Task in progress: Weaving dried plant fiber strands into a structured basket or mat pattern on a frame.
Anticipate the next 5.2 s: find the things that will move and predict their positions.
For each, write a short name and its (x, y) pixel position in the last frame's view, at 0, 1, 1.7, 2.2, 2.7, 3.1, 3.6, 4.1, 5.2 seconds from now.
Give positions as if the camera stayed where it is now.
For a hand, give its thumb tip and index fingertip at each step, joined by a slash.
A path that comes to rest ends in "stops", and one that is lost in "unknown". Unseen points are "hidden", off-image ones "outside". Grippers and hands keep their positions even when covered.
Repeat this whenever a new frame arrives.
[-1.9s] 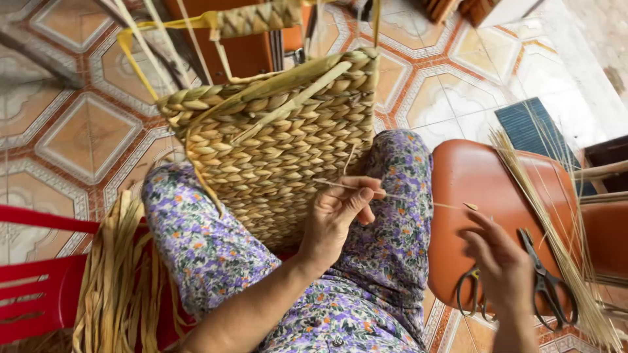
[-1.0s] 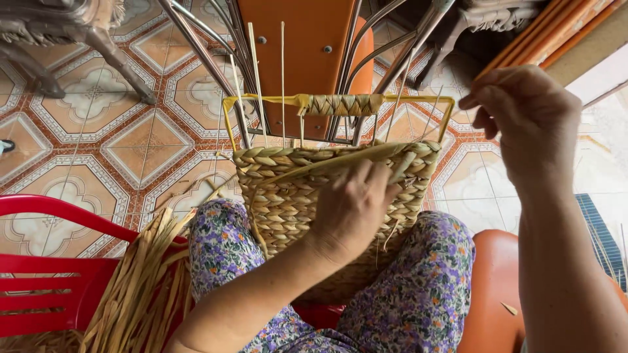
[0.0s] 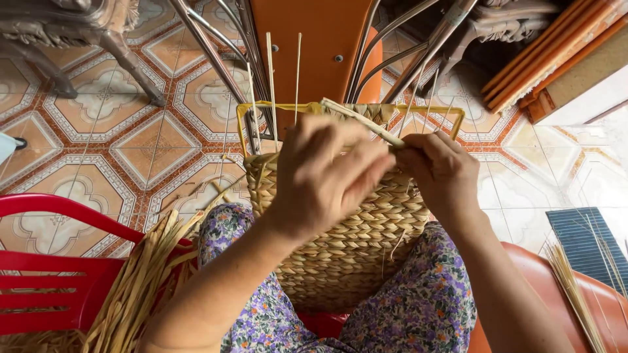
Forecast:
long dried fiber strand: (285, 157) (354, 205) (368, 158) (375, 150) (335, 119) (335, 124) (338, 144) (384, 165) (343, 132)
short pale fiber strand: (363, 122) (367, 153) (371, 156) (343, 141) (382, 155) (375, 173) (375, 176) (363, 181) (354, 183)
left hand: (393, 163)/(379, 151) (355, 154)/(349, 148) (363, 158)/(364, 153) (366, 143)/(364, 150) (360, 153)/(359, 148) (367, 138)/(377, 125) (366, 140)/(377, 137) (376, 124)/(369, 131) (302, 138)/(313, 136)
right hand: (405, 150)/(406, 141) (399, 147)/(397, 142) (387, 165)/(384, 147) (387, 151)/(390, 148) (403, 140)/(415, 131) (409, 138)/(416, 139) (391, 147)/(392, 126) (387, 150)/(382, 139) (473, 143)/(481, 143)

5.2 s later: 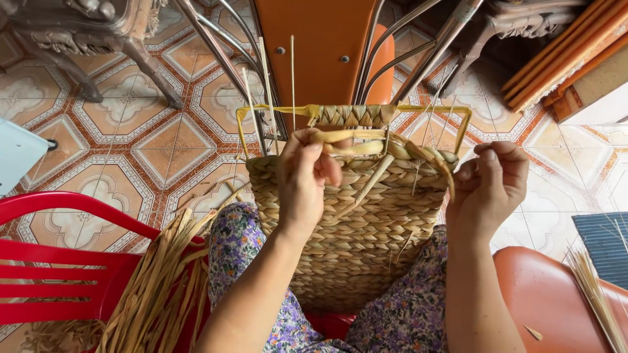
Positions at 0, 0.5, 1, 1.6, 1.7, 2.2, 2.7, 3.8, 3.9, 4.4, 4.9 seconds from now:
long dried fiber strand: (358, 135) (325, 125) (450, 167) (475, 163) (475, 167) (433, 215) (441, 225) (442, 191) (439, 234) (467, 150) (433, 160)
left hand: (318, 141)/(328, 139) (297, 160)/(294, 147) (379, 179)/(398, 172) (380, 150)/(367, 148) (377, 137)/(367, 140) (382, 140)/(377, 140) (380, 148)/(387, 139) (398, 147)/(401, 143) (396, 146)/(406, 141) (416, 132)/(411, 134) (405, 137)/(413, 139)
right hand: (490, 150)/(499, 150) (498, 153)/(503, 154) (413, 157)/(415, 139) (456, 156)/(449, 150) (452, 156)/(447, 151) (401, 199)/(397, 190) (421, 133)/(419, 125) (420, 187)/(416, 179) (438, 164)/(426, 153) (433, 173)/(428, 167) (453, 174)/(464, 165)

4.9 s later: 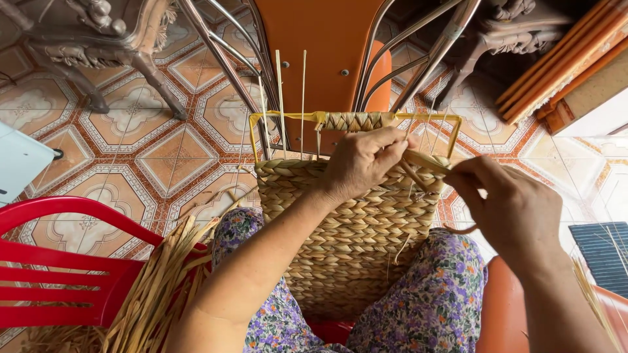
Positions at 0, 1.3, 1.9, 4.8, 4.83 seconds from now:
long dried fiber strand: (432, 165) (447, 190) (443, 179) hidden hidden
left hand: (405, 142)/(412, 144) (428, 145)/(426, 147) (422, 146)/(417, 118) (180, 238)/(182, 234) (182, 237)/(185, 234)
right hand: (451, 179)/(462, 170) (446, 150)/(456, 136) (449, 158)/(454, 158) (429, 231)/(418, 206) (428, 235)/(416, 208)

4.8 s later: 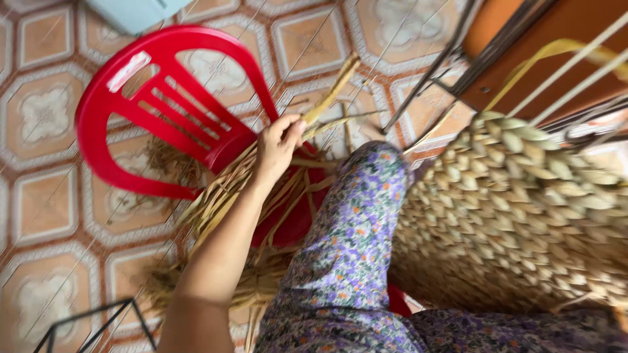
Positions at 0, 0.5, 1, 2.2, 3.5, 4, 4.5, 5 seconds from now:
woven fiber panel on yellow wire frame: (510, 211) (510, 211) (510, 212) (490, 210) (467, 207) (481, 209) stops
long tan fiber strand with dark tip: (312, 116) (579, 278) outside outside outside outside outside outside
left hand: (304, 125)/(305, 123) (555, 275)/(556, 265) outside outside outside outside outside outside
right hand: (617, 277)/(619, 239) outside outside outside outside outside outside outside

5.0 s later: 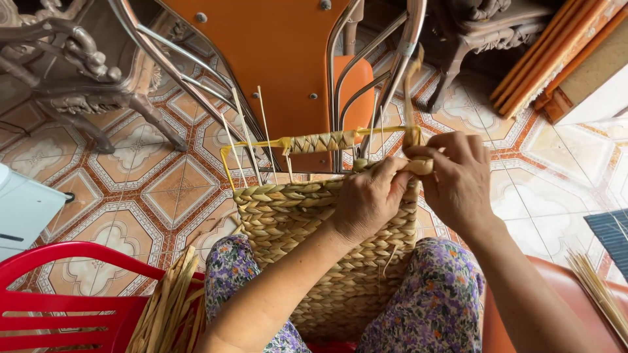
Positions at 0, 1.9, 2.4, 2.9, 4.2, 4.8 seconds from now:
long dried fiber strand: (420, 167) (454, 200) (433, 157) (422, 175) (387, 225) (369, 204)
long tan fiber strand with dark tip: (410, 98) (538, 143) (387, 197) (440, 219) (427, 233) (348, 220)
left hand: (409, 171)/(403, 162) (446, 165)/(438, 146) (414, 147)/(418, 143) (404, 139)/(406, 128) (382, 227)/(389, 241) (403, 157)/(404, 143)

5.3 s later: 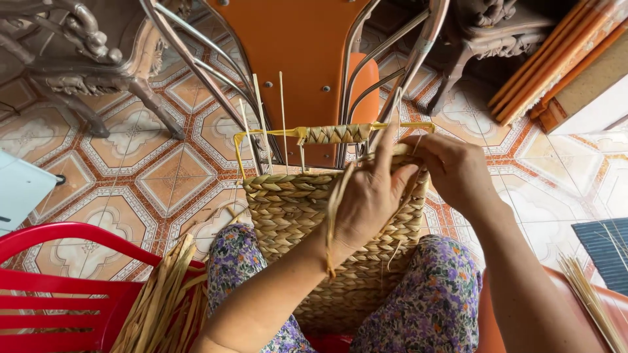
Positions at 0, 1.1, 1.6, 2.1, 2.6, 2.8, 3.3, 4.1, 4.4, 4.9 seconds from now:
long dried fiber strand: (402, 162) (421, 101) (397, 135) (371, 161) (379, 163) (373, 150) (408, 147) (370, 183) (383, 173) (380, 124)
long tan fiber strand with dark tip: (336, 201) (394, 161) (405, 193) (372, 215) (374, 166) (391, 160) (395, 164) (340, 155) (331, 160) (317, 175)
left hand: (409, 166)/(393, 135) (362, 131)/(389, 144) (412, 174)/(410, 169) (351, 166)/(347, 164) (368, 173)/(366, 161) (364, 169)/(350, 156) (403, 157)/(409, 142) (343, 153)/(334, 159) (361, 173)/(362, 167) (367, 179)/(353, 165)
right hand: (417, 152)/(413, 141) (419, 151)/(422, 146) (421, 150)/(420, 146) (411, 146)/(416, 145) (409, 169)/(405, 148) (396, 157)/(396, 148) (421, 146)/(417, 141) (396, 145)/(400, 141) (425, 147)/(420, 142) (390, 153)/(399, 147)

